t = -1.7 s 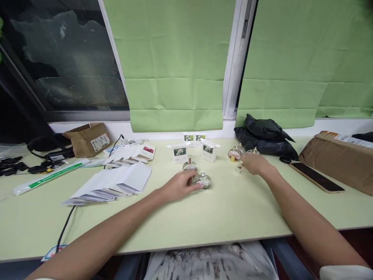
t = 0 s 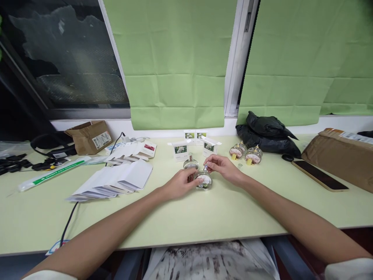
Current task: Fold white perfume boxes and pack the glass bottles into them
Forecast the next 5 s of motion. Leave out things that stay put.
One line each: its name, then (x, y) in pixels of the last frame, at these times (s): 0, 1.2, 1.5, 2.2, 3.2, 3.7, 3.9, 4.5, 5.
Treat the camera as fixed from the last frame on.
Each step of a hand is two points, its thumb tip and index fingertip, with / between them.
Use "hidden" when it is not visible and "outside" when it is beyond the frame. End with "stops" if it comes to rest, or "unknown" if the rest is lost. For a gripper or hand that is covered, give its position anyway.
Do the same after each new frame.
small clear bottle cap: (240, 166) (240, 166) (240, 166) (240, 166) (240, 166) (240, 166) (240, 166) (240, 166) (223, 164)
right hand: (207, 164)/(206, 166) (207, 169)/(206, 169) (208, 171)/(204, 172) (206, 170)/(205, 173) (206, 171)/(205, 174) (207, 172)/(205, 175) (206, 172)/(204, 172) (202, 173)/(206, 171) (232, 160)/(233, 157)

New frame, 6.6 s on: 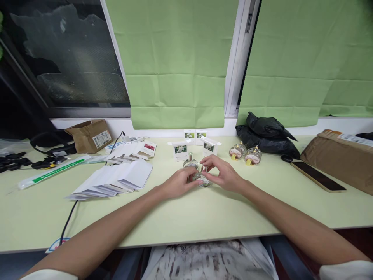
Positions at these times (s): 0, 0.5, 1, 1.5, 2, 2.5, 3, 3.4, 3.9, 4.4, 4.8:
round glass perfume bottle: (203, 180) (203, 180) (203, 180) (203, 180) (203, 179) (205, 175) (212, 164) (212, 164) (214, 166) (211, 167) (216, 165)
round glass perfume bottle: (191, 163) (191, 163) (191, 163) (191, 163) (191, 163) (191, 164) (192, 164) (196, 165) (198, 169) (197, 167) (199, 166)
small clear bottle cap: (203, 168) (203, 169) (203, 169) (203, 170) (203, 170) (206, 164) (213, 155) (214, 155) (215, 157) (213, 157) (218, 156)
left hand: (203, 182)/(200, 180) (202, 182)/(199, 180) (202, 182)/(199, 180) (202, 182)/(198, 181) (202, 182)/(197, 181) (188, 162)/(185, 160) (189, 165)/(188, 161) (191, 168)/(192, 160) (189, 171)/(196, 160) (196, 172)/(194, 161) (195, 170)/(194, 160)
right hand: (205, 174)/(204, 169) (205, 173)/(204, 171) (204, 173)/(202, 170) (204, 174)/(203, 172) (205, 173)/(202, 171) (208, 175)/(211, 171) (215, 163)/(216, 161) (216, 164)/(216, 160) (216, 164)/(213, 157) (216, 166)/(215, 158) (218, 166)/(220, 163)

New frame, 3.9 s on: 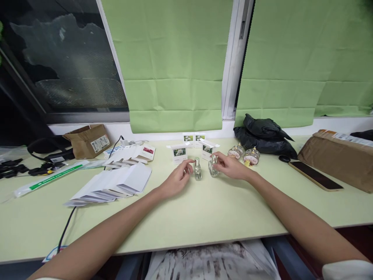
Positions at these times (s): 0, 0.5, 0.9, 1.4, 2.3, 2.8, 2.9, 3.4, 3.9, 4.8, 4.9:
round glass perfume bottle: (213, 168) (211, 169) (215, 167) (217, 167) (216, 169) (217, 170) (219, 170) (221, 171) stops
round glass perfume bottle: (197, 171) (196, 169) (198, 168) (200, 168) (201, 169) (199, 170) (201, 170) (205, 167) stops
small clear bottle cap: (214, 159) (212, 159) (217, 158) (218, 159) (218, 161) (221, 161) (223, 162) hidden hidden (225, 161) (225, 161)
white folded cardboard insert: hidden hidden hidden hidden hidden hidden hidden (137, 176) (140, 181) (183, 188) (184, 186)
left hand: (188, 174)/(195, 162) (195, 174)/(194, 164) (194, 172)/(193, 163) (198, 173)/(196, 165) (198, 174)/(197, 166) (200, 176)/(201, 162) (200, 177)/(201, 161) (187, 166)/(188, 163) (152, 169)/(146, 162) (186, 175)/(182, 170) (187, 173)/(183, 169)
right hand: (215, 166)/(212, 159) (216, 168)/(214, 160) (218, 168)/(219, 165) (218, 168)/(219, 166) (218, 170)/(219, 167) (221, 170)/(227, 168) (221, 169)/(227, 167) (220, 163)/(222, 160) (219, 157)/(218, 160) (200, 191)/(196, 187) (199, 193)/(198, 187)

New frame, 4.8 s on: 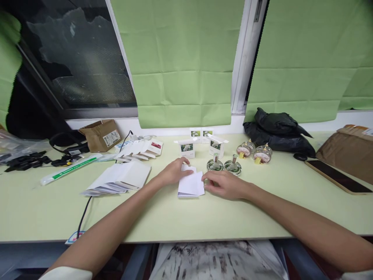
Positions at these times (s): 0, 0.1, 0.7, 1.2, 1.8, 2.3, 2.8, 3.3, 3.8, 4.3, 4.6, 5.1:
white folded cardboard insert: (191, 183) (192, 181) (194, 170) (196, 169) (204, 163) (200, 162) (204, 166) (204, 166) (201, 164) (203, 162) (204, 164) (207, 163)
left hand: (193, 170)/(189, 165) (194, 168)/(190, 164) (190, 156)/(192, 157) (190, 154)/(191, 156) (202, 169)/(202, 162) (200, 168)/(201, 160) (204, 169)/(205, 168) (201, 166)/(200, 177) (199, 163)/(199, 172) (202, 164)/(199, 172) (204, 166)/(203, 171) (204, 172)/(207, 171)
right hand: (207, 187)/(203, 182) (207, 189)/(205, 182) (205, 196)/(203, 177) (204, 180)/(207, 170) (210, 171)/(213, 161) (209, 169)/(208, 165) (210, 167)/(206, 167) (209, 168)/(205, 169) (208, 166)/(202, 161) (209, 166)/(203, 158) (211, 169)/(205, 163) (211, 167)/(207, 162)

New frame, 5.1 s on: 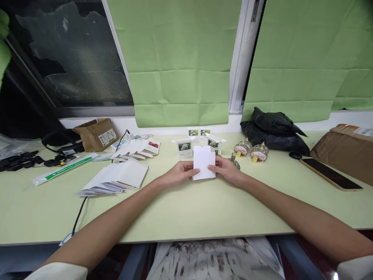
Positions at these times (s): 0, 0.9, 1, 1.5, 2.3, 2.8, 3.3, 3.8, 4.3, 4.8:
white folded cardboard insert: (204, 163) (204, 161) (205, 161) (207, 163) (208, 158) (217, 150) (213, 156) (209, 162) (209, 158) (209, 161)
white perfume box with flower picture: (185, 149) (185, 149) (185, 149) (185, 149) (192, 155) (196, 159) (201, 163) (203, 166) (202, 165) (205, 167)
left hand: (201, 171)/(204, 170) (199, 170)/(194, 167) (200, 173)/(196, 169) (184, 152)/(171, 140) (190, 164)/(196, 150) (186, 161)/(195, 159) (189, 164)/(194, 157) (190, 166)/(194, 156) stops
right hand: (208, 167)/(204, 161) (208, 166)/(207, 160) (208, 167)/(208, 161) (208, 165)/(209, 159) (212, 162)/(214, 160) (218, 156)/(224, 150) (217, 160)/(222, 155) (216, 162)/(218, 158) (216, 160)/(218, 155) (214, 161)/(215, 160)

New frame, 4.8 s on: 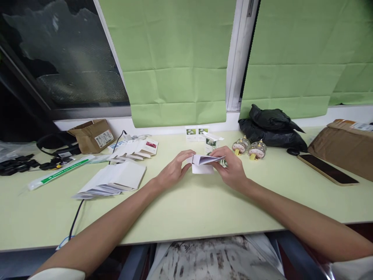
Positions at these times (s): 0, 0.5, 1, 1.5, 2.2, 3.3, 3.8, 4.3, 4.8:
white folded cardboard insert: (207, 160) (205, 161) (202, 163) (201, 161) (200, 159) (199, 158) (199, 158) (188, 144) (191, 147)
white perfume box with flower picture: (202, 166) (203, 167) (204, 167) (203, 166) (201, 165) (200, 164) (200, 164) (189, 147) (192, 151)
left hand: (190, 166)/(194, 155) (189, 167)/(195, 157) (190, 168)/(195, 158) (190, 167)/(195, 160) (188, 165)/(196, 156) (187, 164)/(192, 155) (187, 164)/(192, 155) (183, 156)/(184, 148) (180, 156)/(185, 151)
right hand: (212, 160)/(212, 158) (213, 161)/(207, 157) (215, 162)/(208, 164) (211, 163)/(207, 163) (207, 165)/(206, 163) (213, 165)/(208, 163) (213, 165)/(207, 162) (215, 159)/(211, 145) (216, 153)/(215, 145)

